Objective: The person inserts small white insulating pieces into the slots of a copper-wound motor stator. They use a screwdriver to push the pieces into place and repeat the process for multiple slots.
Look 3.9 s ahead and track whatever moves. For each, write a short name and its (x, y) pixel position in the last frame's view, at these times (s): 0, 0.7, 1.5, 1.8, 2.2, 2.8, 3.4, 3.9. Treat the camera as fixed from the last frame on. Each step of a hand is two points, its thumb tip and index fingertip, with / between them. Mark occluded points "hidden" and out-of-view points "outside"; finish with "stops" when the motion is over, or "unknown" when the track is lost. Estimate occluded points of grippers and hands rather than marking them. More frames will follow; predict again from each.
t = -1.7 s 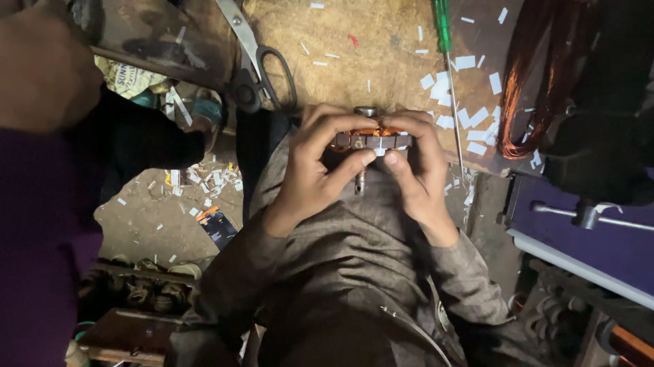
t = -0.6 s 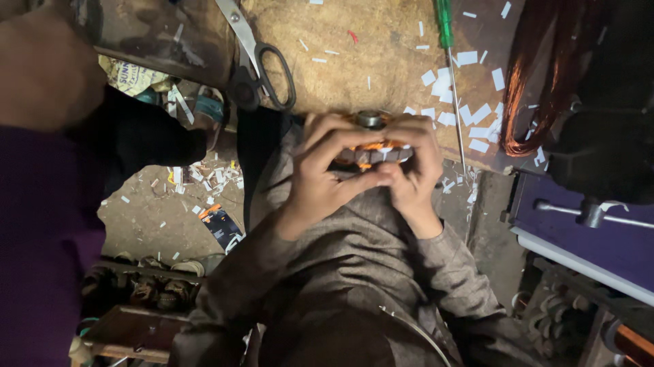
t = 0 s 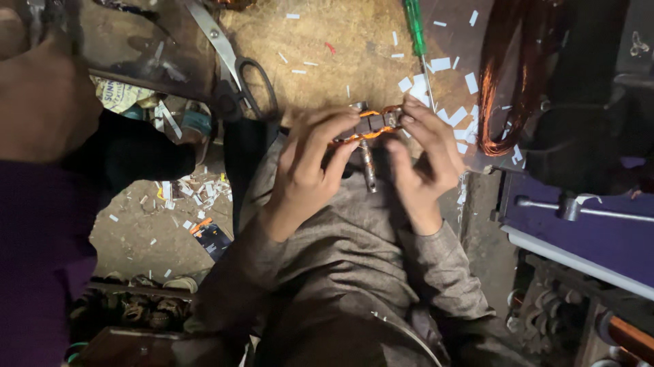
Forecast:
green-handled screwdriver: (425, 71) (449, 77) (584, 140) (505, 146) (367, 189) (562, 137) (504, 198) (522, 59)
left hand: (353, 138)/(351, 116) (375, 146)/(371, 109) (383, 147)/(385, 112) (389, 150)/(384, 113) (389, 145)/(389, 109) (391, 146)/(386, 110) (378, 145)/(373, 111) (371, 137)/(363, 108)
right hand: (394, 133)/(406, 117) (458, 119)/(465, 103) (506, 130)/(502, 126) (422, 144)/(453, 153) (379, 166)/(411, 165) (487, 130)/(484, 128) (452, 173)/(448, 161) (487, 94)/(477, 106)

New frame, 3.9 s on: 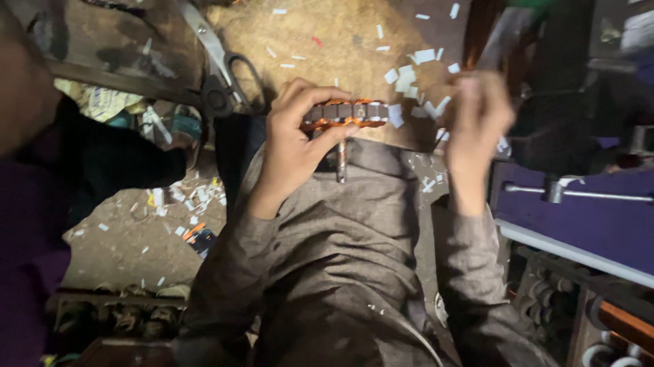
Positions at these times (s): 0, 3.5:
green-handled screwdriver: (496, 46) (366, 64)

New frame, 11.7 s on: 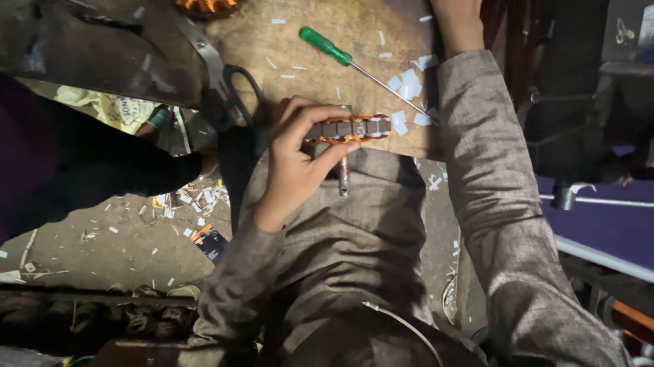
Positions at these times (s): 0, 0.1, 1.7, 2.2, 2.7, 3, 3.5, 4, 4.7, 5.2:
copper-wound motor stator: (346, 129) (345, 132) (326, 136) (333, 127) (327, 133) (326, 135) stops
green-handled screwdriver: (369, 75) (369, 75) (369, 75) (369, 75) (369, 75) (357, 78) (513, 98) (503, 136) (502, 131) (481, 132)
left hand: (354, 144)/(341, 114) (353, 144)/(342, 116) (333, 145)/(324, 119) (338, 138)/(326, 112) (338, 142)/(323, 117) (338, 146)/(323, 120) (337, 147)/(322, 121) (340, 149)/(323, 124) stops

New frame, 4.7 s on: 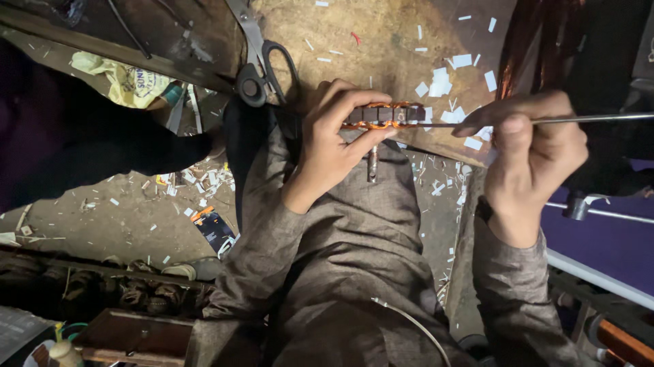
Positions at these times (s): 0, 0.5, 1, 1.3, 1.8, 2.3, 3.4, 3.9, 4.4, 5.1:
copper-wound motor stator: (380, 115) (381, 116) (381, 115) (382, 116) (382, 119) (380, 118) (380, 105) (389, 108) (384, 109) (393, 106)
green-handled screwdriver: (572, 119) (549, 120) (547, 144) (566, 136) (550, 130) (571, 139) (385, 143) (597, 107) (561, 124) (436, 26)
left hand: (392, 129)/(383, 100) (394, 129)/(385, 101) (391, 129)/(381, 99) (386, 130)/(378, 100) (387, 133)/(379, 101) (387, 132)/(380, 100) (392, 122)/(398, 86) (410, 125)/(402, 93) (410, 126)/(401, 91) (399, 118)/(395, 91)
right hand: (516, 115)/(502, 119) (438, 113)/(456, 120) (485, 127)/(465, 143) (507, 127)/(480, 144) (489, 123)/(465, 139) (485, 123)/(468, 138) (397, 133)/(415, 119) (509, 94)/(494, 110) (470, 115)/(457, 119) (437, 55)/(451, 68)

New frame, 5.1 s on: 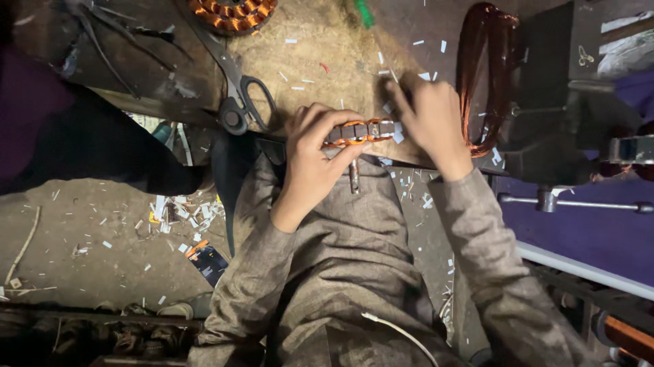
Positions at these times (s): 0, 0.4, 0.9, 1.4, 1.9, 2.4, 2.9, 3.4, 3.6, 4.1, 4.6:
copper-wound motor stator: (357, 133) (352, 134) (349, 135) (349, 136) (349, 139) (334, 136) (327, 101) (320, 100) stops
green-handled screwdriver: (386, 61) (387, 51) (387, 51) (387, 51) (399, 53) (407, 70) (403, 83) stops
small white insulating piece: hidden hidden hidden hidden hidden (393, 137) (390, 143) (366, 174) (343, 183) (350, 201) (354, 189)
left hand: (363, 142)/(356, 120) (364, 145)/(354, 121) (364, 146)/(354, 123) (363, 147)/(354, 123) (363, 147)/(352, 121) (332, 147)/(316, 124) (325, 80)/(309, 67) (337, 168)/(328, 157) (339, 185)/(336, 177) (341, 201)/(340, 196) (350, 201)/(346, 190)
right hand: (393, 84)/(407, 94) (402, 4)/outside outside (392, 87)/(397, 66) (417, 78)/(426, 55) (431, 102)/(432, 94) (376, 171)/(385, 148) (369, 178)/(372, 169) (350, 188)/(351, 181) (354, 207)/(354, 197) (356, 191)/(357, 186)

